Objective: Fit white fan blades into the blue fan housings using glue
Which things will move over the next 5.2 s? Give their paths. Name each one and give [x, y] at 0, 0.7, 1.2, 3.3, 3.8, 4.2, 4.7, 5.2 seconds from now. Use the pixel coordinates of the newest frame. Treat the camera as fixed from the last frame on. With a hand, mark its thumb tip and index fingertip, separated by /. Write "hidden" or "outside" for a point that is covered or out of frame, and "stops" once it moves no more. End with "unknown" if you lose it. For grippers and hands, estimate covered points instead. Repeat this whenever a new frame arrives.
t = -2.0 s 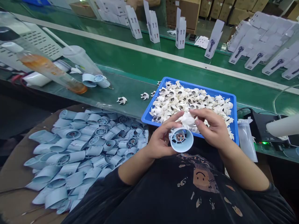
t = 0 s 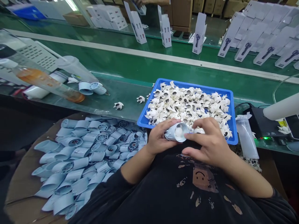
light blue fan housing: [177, 133] [177, 135] [173, 82] [245, 90] stops
light blue fan housing: hidden hidden hidden hidden [83, 136] [180, 129] [196, 127] [219, 152]
white fan blade: [179, 132] [178, 136] [168, 84] hidden hidden hidden hidden hidden
white glue dispenser with green cap: [283, 109] [283, 109] [283, 109] hidden hidden hidden outside outside
left hand: [182, 142]/[178, 120] [181, 144]/[179, 122] [172, 91]/[168, 79] [126, 150]/[121, 150] [90, 130]/[83, 128] [182, 139]/[183, 117] [193, 132]/[198, 115] [224, 157]/[224, 151]
right hand: [183, 154]/[183, 136] [181, 161]/[181, 133] [238, 152]/[229, 150] unknown

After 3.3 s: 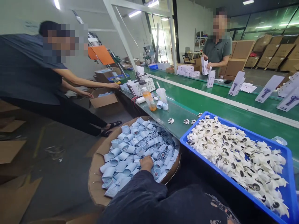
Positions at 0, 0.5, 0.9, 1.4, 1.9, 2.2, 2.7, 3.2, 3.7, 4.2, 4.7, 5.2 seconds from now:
light blue fan housing: hidden [144, 135] [216, 164] [237, 170] [265, 221] [267, 221] [262, 218] [209, 149] [211, 149] [209, 150] [214, 164] [220, 161]
white fan blade: hidden hidden hidden hidden hidden hidden hidden hidden hidden [239, 149] [217, 163] [219, 160]
left hand: [155, 159]/[152, 157] [149, 133]/[147, 130] [215, 176]/[222, 154] [235, 174]/[241, 159] outside/[273, 223] outside outside/[277, 207] [217, 158]/[214, 143] [218, 158]/[216, 145] [215, 160]/[212, 142] [216, 169]/[224, 157] [225, 171]/[229, 155]

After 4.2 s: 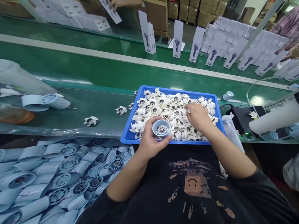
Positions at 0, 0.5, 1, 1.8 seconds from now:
light blue fan housing: [161, 129] [170, 140] [175, 135] [193, 128]
white fan blade: [188, 111] [173, 138] [174, 134] [191, 128]
left hand: [171, 135]/[162, 119] [175, 143]/[177, 129] [182, 140]/[180, 124] [193, 133]/[198, 120]
right hand: [187, 113]/[183, 110] [175, 139]/[171, 138] [181, 144]/[181, 143] [203, 144]/[196, 130]

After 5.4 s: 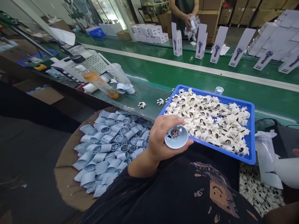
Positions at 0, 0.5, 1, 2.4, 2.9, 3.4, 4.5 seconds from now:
light blue fan housing: [176, 136] [198, 138] [232, 166] [191, 120] [192, 119] [198, 136] [200, 135]
white fan blade: hidden hidden hidden hidden hidden [213, 131] [200, 134]
left hand: [192, 140]/[185, 122] [209, 145]/[211, 129] [247, 177]/[241, 161] [200, 125]/[196, 114] [201, 126]/[193, 110] [202, 143]/[205, 126] [209, 140]/[206, 127]

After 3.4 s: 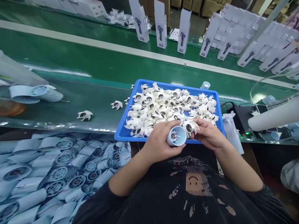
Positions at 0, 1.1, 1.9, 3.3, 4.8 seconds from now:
light blue fan housing: [177, 136] [178, 135] [189, 131] [189, 144] [265, 166]
white fan blade: [190, 128] [178, 134] [188, 132] hidden hidden
left hand: [182, 142]/[181, 125] [188, 137]/[183, 125] [193, 134]/[193, 123] [192, 160]/[187, 146] [173, 118]/[195, 113]
right hand: [192, 126]/[186, 127] [190, 151]/[188, 142] [193, 147]/[188, 127] [196, 152]/[191, 149] [188, 146]/[185, 134]

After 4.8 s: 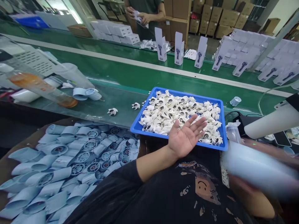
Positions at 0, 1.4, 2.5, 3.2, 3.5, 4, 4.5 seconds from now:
light blue fan housing: [262, 171] [209, 139] [206, 141] [202, 140] [200, 142] stops
white fan blade: hidden [174, 141] [165, 132] [173, 136] hidden hidden hidden
left hand: [178, 118]/[197, 116] [165, 122]/[173, 124] [154, 115]/[164, 113] [179, 136]/[181, 128] [194, 156]/[198, 133] [193, 148]/[203, 133] [195, 145]/[200, 132]
right hand: [187, 144]/[186, 134] [218, 132]/[203, 128] [212, 131]/[199, 132] [207, 131]/[195, 131] [206, 132]/[193, 131] [210, 134]/[197, 130] [210, 134]/[195, 131]

